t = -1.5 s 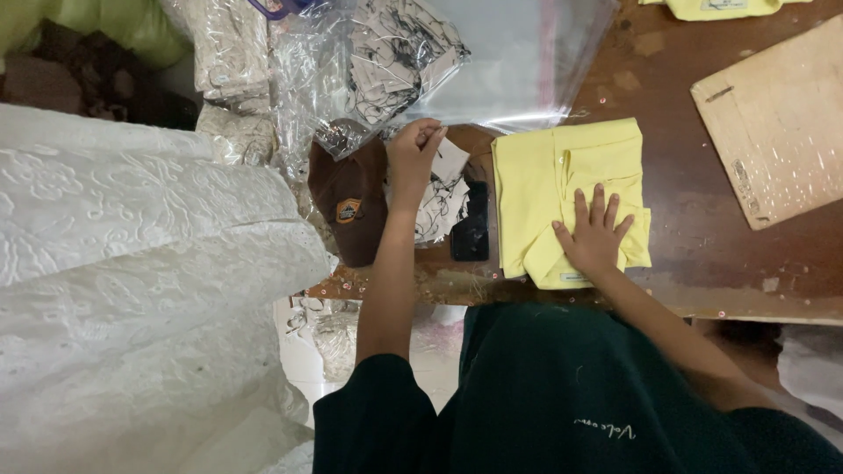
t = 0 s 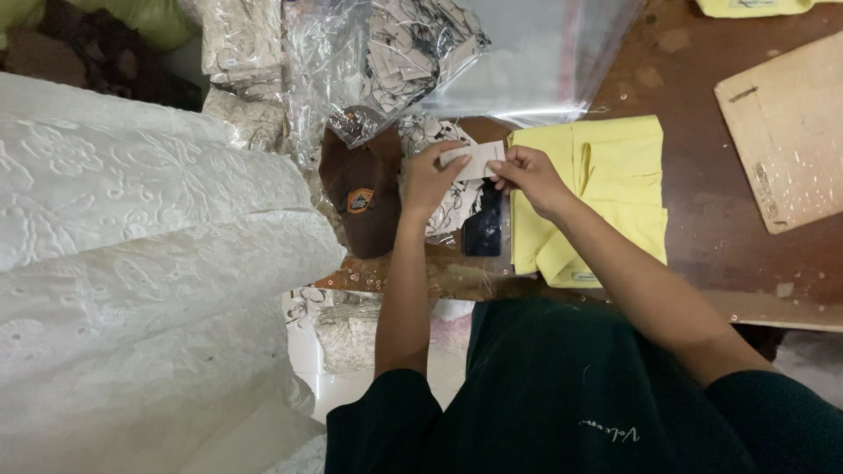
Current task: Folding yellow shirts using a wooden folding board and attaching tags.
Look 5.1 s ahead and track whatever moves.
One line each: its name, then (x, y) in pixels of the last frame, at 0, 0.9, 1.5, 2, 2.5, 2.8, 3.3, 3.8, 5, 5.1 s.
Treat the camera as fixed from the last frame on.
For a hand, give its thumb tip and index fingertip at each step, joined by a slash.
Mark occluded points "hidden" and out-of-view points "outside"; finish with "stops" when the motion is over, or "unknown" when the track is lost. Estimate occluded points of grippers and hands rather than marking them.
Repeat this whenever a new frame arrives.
white paper hang tag: (469, 162) (437, 173) (432, 175) (412, 194) (482, 201) (507, 207) (622, 235) (669, 251) (671, 258) (671, 259)
white paper hang tag: (479, 159) (516, 157) (520, 154) (453, 154) stops
left hand: (468, 155)/(460, 144) (425, 163)/(419, 170) (416, 170)/(409, 173) (401, 186)/(390, 193) (477, 190)/(470, 194) (502, 197)/(495, 202) (574, 237)/(571, 228) (590, 271)/(589, 267) (622, 253)/(620, 251) (621, 253)/(619, 251)
right hand: (492, 164)/(500, 168) (535, 160)/(536, 158) (537, 164)/(537, 162) (480, 179)/(482, 161) (494, 186)/(509, 190) (528, 188)/(537, 191) (745, 182)/(734, 202) (634, 274)/(628, 268) (609, 260)/(611, 257) (610, 259)/(611, 257)

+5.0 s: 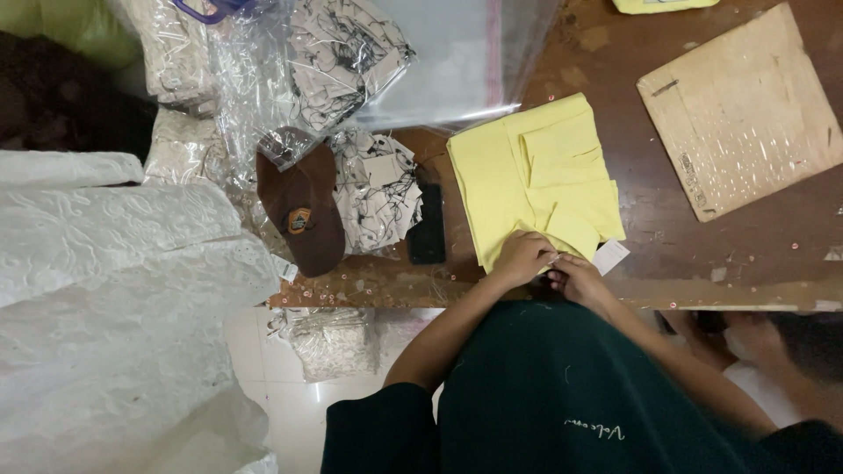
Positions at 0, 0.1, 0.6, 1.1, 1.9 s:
left hand: (556, 257)/(556, 255) (556, 257)/(555, 255) (557, 257)/(557, 255) (552, 253)/(549, 250) (550, 252)/(557, 220)
right hand: (551, 262)/(554, 259) (552, 262)/(554, 258) (554, 262)/(554, 260) (556, 280)/(555, 268) (564, 267)/(566, 266)

